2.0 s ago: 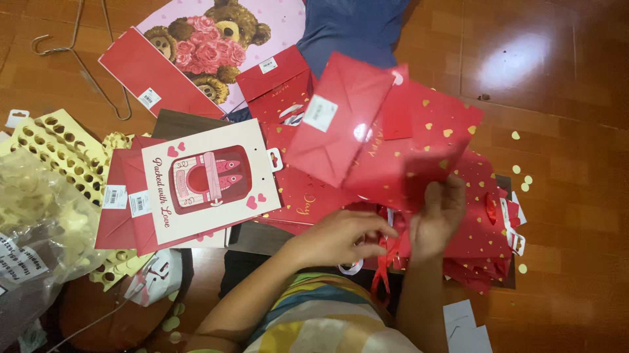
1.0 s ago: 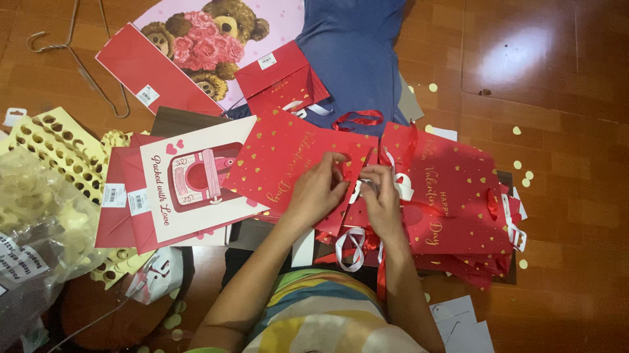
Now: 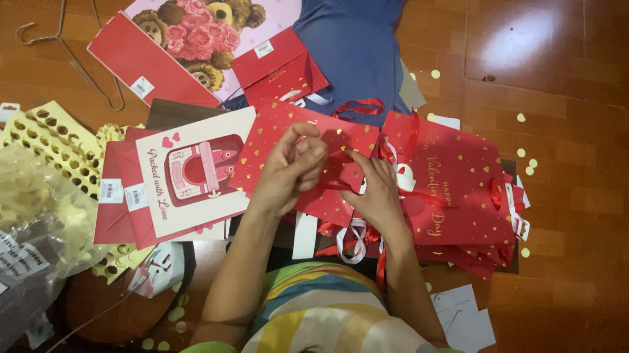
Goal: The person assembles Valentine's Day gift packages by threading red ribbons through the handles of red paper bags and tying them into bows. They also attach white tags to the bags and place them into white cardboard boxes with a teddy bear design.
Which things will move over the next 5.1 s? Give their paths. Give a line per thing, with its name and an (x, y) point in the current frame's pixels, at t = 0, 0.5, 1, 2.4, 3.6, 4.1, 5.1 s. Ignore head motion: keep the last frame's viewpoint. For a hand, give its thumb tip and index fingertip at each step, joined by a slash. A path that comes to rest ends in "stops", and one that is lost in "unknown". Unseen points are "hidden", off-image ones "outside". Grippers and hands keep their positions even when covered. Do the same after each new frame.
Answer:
red Valentine's gift bag with gold hearts: (307, 162) (315, 165) (313, 159) (311, 160) (309, 162) (310, 165) (223, 194)
red satin ribbon handle: (332, 182) (352, 156) (347, 146) (333, 148) (329, 150) (341, 161) (344, 252)
left hand: (317, 152)/(317, 134) (360, 179)/(357, 157) (348, 162)/(339, 164) (341, 144)/(343, 141) (337, 143)/(337, 145) (353, 164)/(349, 161) (378, 226)/(390, 216)
right hand: (342, 192)/(350, 152) (365, 174)/(385, 144) (365, 179)/(365, 168) (358, 153)/(355, 138) (363, 148)/(360, 145) (365, 151)/(366, 144) (336, 173)/(329, 153)

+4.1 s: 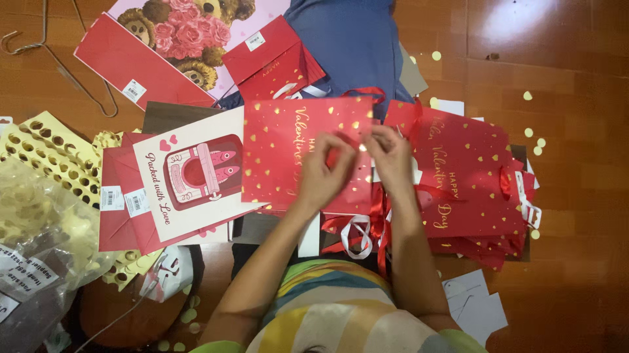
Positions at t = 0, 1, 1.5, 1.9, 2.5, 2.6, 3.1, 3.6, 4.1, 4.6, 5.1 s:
red Valentine's gift bag with gold hearts: (308, 155) (220, 190) stops
red satin ribbon handle: (341, 149) (351, 240) (370, 232) stops
white ribbon with heart tag: hidden (382, 160) (376, 162) (371, 157) (368, 153) (370, 148) (362, 145) (363, 147) (363, 156) (359, 145) (354, 145)
left hand: (353, 150)/(350, 148) (383, 212)/(395, 201) (374, 147)/(364, 143) (369, 139)/(363, 139) (366, 144)/(367, 146) (360, 139)/(364, 140) (342, 124)/(345, 128) (340, 124)/(342, 126) (368, 187)/(363, 175) (360, 157)/(356, 153) (361, 160)/(359, 155)
right hand: (367, 136)/(367, 129) (336, 162)/(328, 141) (392, 143)/(393, 131) (383, 147)/(386, 130) (367, 160)/(374, 135) (371, 162)/(377, 135) (359, 179)/(378, 132) (358, 173)/(360, 158) (390, 162)/(394, 150) (397, 156)/(395, 139) (371, 165)/(372, 157)

